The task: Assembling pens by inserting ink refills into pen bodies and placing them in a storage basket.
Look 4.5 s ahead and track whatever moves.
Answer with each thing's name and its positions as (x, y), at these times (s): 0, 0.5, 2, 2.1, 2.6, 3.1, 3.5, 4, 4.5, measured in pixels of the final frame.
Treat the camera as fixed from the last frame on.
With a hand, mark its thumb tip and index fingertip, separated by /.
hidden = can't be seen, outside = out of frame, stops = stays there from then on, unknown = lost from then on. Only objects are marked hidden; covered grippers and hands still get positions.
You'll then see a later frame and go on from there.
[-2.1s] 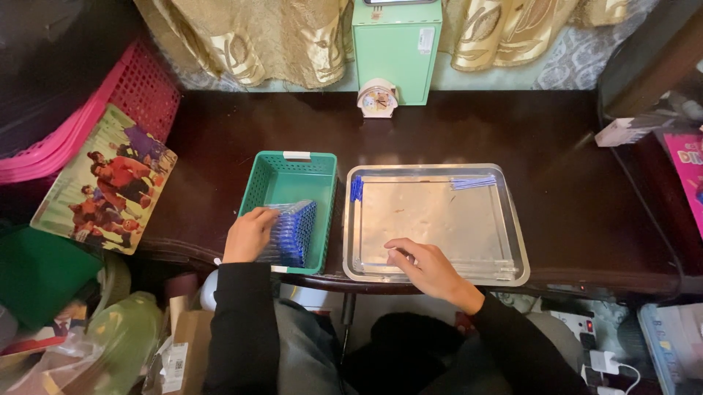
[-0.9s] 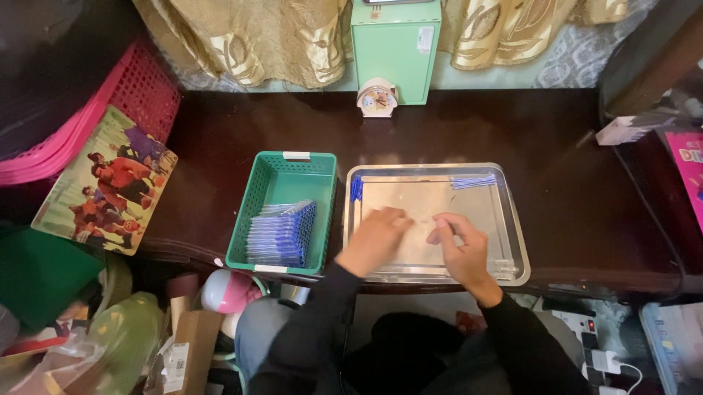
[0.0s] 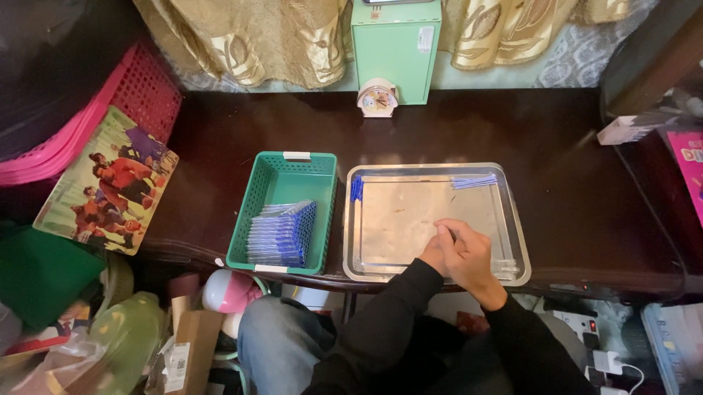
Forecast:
left hand: (470, 249)/(467, 249) (469, 240)/(470, 247) (361, 238)/(369, 231) (362, 238)/(371, 231) (363, 239)/(373, 233) (363, 240)/(372, 234) (364, 241)/(373, 238) stops
right hand: (443, 226)/(435, 225) (441, 227)/(432, 226) (361, 274)/(368, 263) (362, 275)/(368, 264) (364, 275)/(367, 271) (362, 275)/(367, 274) (358, 277)/(369, 274) (356, 279)/(366, 277) (353, 280)/(362, 277)

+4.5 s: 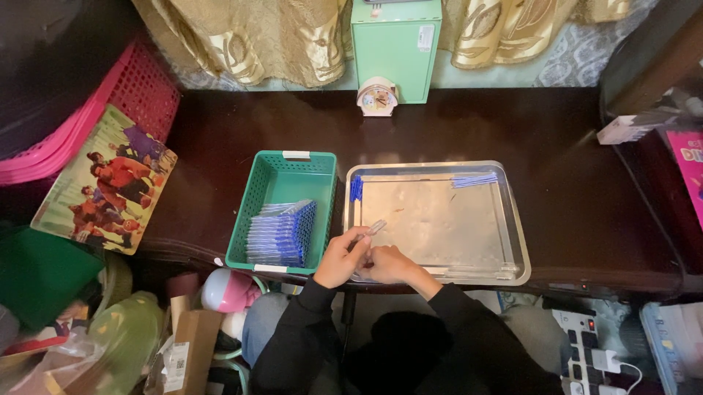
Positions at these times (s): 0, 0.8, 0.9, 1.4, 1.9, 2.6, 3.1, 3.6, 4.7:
clear pen barrel: (369, 233) (369, 232) (370, 232) (355, 230) (361, 234) (367, 249) (370, 246) (372, 247) (368, 234)
left hand: (366, 240)/(375, 237) (367, 242)/(376, 237) (366, 241)/(377, 237) (364, 246)/(362, 242) (366, 251)/(369, 252) (364, 257)/(369, 256) (365, 258)/(368, 248) (361, 254)/(370, 254) (355, 246)/(364, 233)
right hand: (356, 277)/(365, 275) (353, 274)/(366, 274) (355, 274)/(365, 273) (367, 260)/(368, 260) (380, 254)/(377, 254) (396, 261)/(399, 262) (377, 259)/(377, 257) (385, 263)/(389, 263) (356, 196)/(359, 193)

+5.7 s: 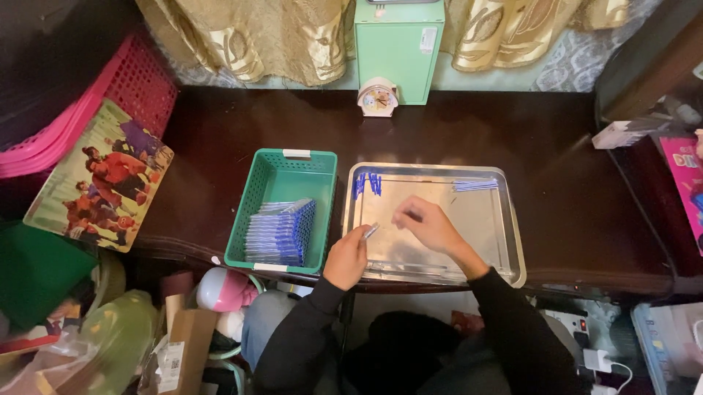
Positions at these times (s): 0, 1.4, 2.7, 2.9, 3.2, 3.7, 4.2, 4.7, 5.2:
clear pen barrel: (367, 234) (376, 245) (377, 248) (371, 247) (365, 245) (366, 245) stops
thin ink refill: hidden hidden (473, 192) (473, 191) (432, 209) (407, 230) (403, 236) (399, 234) hidden
left hand: (361, 239)/(371, 228) (382, 247)/(383, 241) (381, 249)/(389, 239) (376, 246)/(383, 238) (374, 243)/(378, 235) (374, 244)/(379, 236) stops
right hand: (397, 217)/(397, 217) (464, 205)/(458, 195) (482, 198)/(482, 197) (479, 202)/(481, 195) (438, 206)/(428, 204) (417, 229)/(406, 230) (409, 241)/(400, 235) (405, 228)/(400, 211) (391, 191)/(393, 187)

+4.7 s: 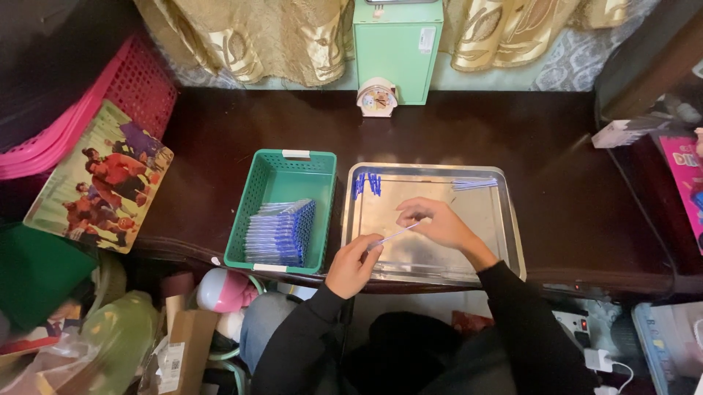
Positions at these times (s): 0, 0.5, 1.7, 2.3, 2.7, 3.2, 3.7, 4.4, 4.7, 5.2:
blue pen cap: (379, 187) (379, 187) (386, 182) (400, 221) (395, 236) (395, 235) (392, 237) (384, 248) stops
left hand: (379, 247)/(383, 239) (375, 243)/(381, 239) (375, 245)/(381, 238) (375, 242)/(378, 233) (375, 244)/(381, 235) (371, 248)/(369, 237) (370, 247)/(369, 236) (377, 252)/(378, 240) (378, 252)/(379, 240) (359, 253)/(364, 245)
right hand: (405, 227)/(399, 210) (390, 190)/(392, 186) (383, 187)/(395, 190) (409, 222)/(405, 218) (405, 238)/(401, 233) (402, 241)/(398, 234) (402, 241)/(397, 235) (390, 252)/(385, 243) (390, 254)/(385, 244) (389, 258)/(384, 245)

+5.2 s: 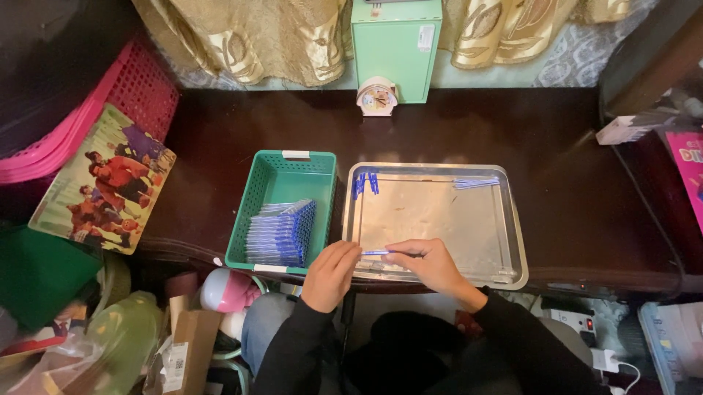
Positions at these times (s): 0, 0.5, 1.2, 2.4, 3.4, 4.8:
clear pen barrel: (365, 252) (301, 232) (278, 216) (279, 217) hidden hidden
blue pen cap: (378, 252) (315, 233) (292, 217) (293, 216) hidden hidden
left hand: (358, 254)/(363, 245) (288, 239)/(298, 230) (268, 225)/(274, 219) (266, 226)/(272, 219) (433, 255)/(436, 247) (452, 258)/(454, 256)
right hand: (389, 258)/(384, 245) (385, 275)/(379, 252) (392, 271)/(382, 264) (393, 273)/(383, 269) (451, 230)/(447, 224) (447, 232)/(439, 228)

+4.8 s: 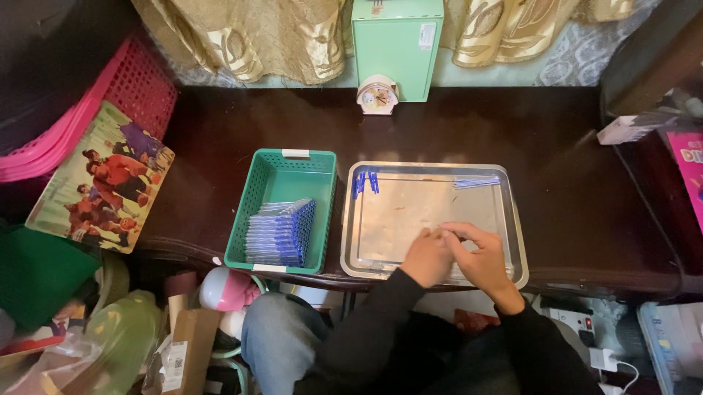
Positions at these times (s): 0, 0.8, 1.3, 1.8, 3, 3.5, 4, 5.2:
clear pen barrel: hidden (379, 232) (378, 234) (376, 241) (384, 246) (380, 248) (378, 248) (368, 243)
thin ink refill: hidden hidden hidden hidden hidden hidden (472, 187) (443, 205)
left hand: (450, 258)/(451, 256) (380, 237)/(385, 225) (377, 238)/(381, 226) (376, 248)/(379, 241) (382, 252)/(391, 241) (383, 250)/(390, 240) (384, 248)/(391, 241) (371, 245)/(382, 233)
right hand: (444, 232)/(436, 227) (392, 270)/(392, 264) (392, 268)/(393, 264) (402, 253)/(399, 253) (408, 246)/(403, 244) (446, 216)/(440, 208) (477, 196)/(478, 188) (444, 207)/(440, 204)

